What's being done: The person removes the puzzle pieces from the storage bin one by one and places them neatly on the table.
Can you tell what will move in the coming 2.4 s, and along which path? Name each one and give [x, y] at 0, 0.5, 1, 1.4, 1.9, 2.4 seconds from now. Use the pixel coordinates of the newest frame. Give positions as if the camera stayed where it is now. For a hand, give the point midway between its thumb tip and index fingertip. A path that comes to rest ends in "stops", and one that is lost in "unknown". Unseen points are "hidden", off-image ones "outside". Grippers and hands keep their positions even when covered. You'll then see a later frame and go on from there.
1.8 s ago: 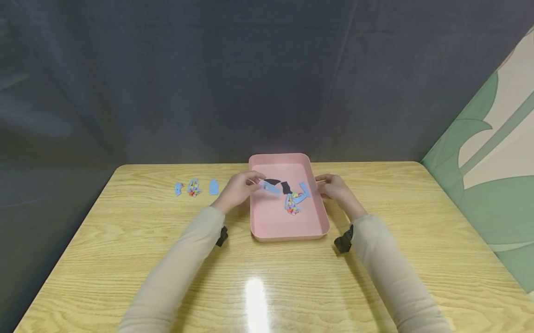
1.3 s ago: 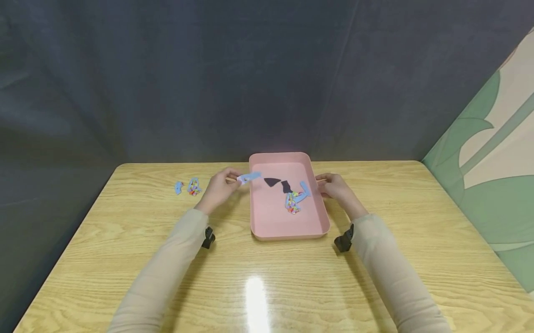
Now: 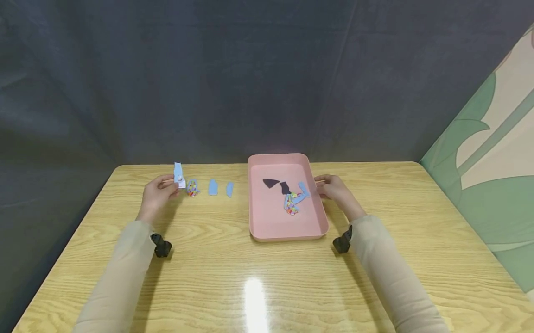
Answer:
long blue puzzle piece with lilac end: [179, 175] [165, 183] [159, 187] stops
left hand: [181, 181] [166, 189] [162, 194] [161, 194] [177, 184] [239, 180]

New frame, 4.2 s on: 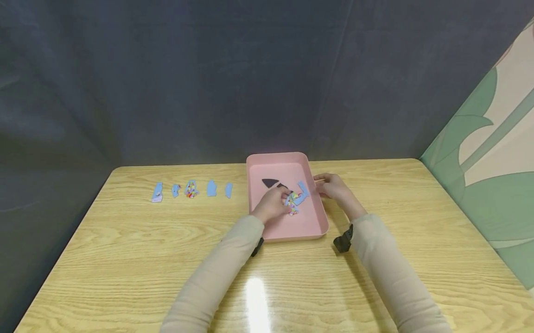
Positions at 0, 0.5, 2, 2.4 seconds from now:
puzzle piece covered in colorful balloons: [291, 203] [293, 206] [287, 201] [264, 188]
blue puzzle piece with colorful edge: [300, 199] [303, 202] [308, 208] [308, 208]
left hand: [297, 201] [299, 205] [292, 197] [269, 185]

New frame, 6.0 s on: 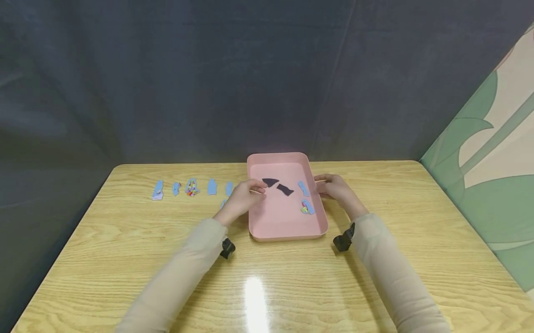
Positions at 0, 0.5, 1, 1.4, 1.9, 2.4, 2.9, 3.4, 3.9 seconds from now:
blue puzzle piece with colorful edge: [308, 207] [308, 207] [308, 207] [309, 207] [310, 207] [311, 208] [309, 208] [302, 196] [276, 189]
left hand: [272, 191] [296, 198] [307, 201] [312, 204] [313, 205] [315, 205] [314, 203] [306, 191] [280, 184]

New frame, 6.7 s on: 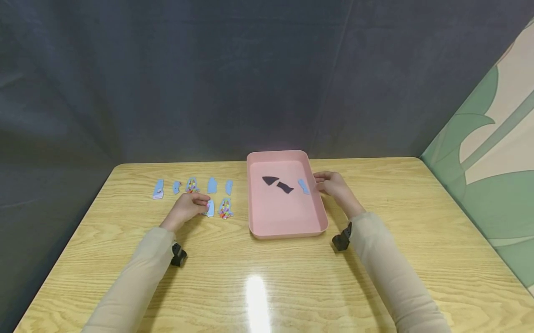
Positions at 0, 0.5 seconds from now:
left hand: [215, 204] [221, 191]

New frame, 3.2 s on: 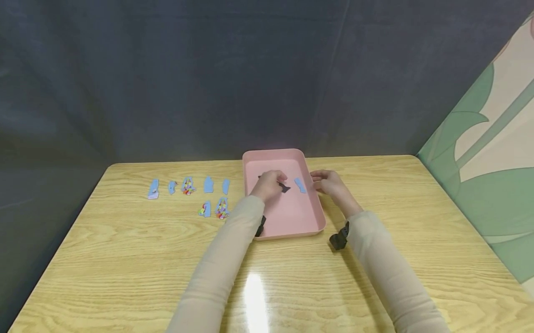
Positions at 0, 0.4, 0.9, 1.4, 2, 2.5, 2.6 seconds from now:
blue and lilac puzzle piece with black back: [284, 187] [285, 188] [287, 193] [290, 193] [293, 180] [283, 170] [279, 169]
left hand: [289, 183] [291, 187] [294, 193] [297, 195] [300, 181] [292, 169] [288, 169]

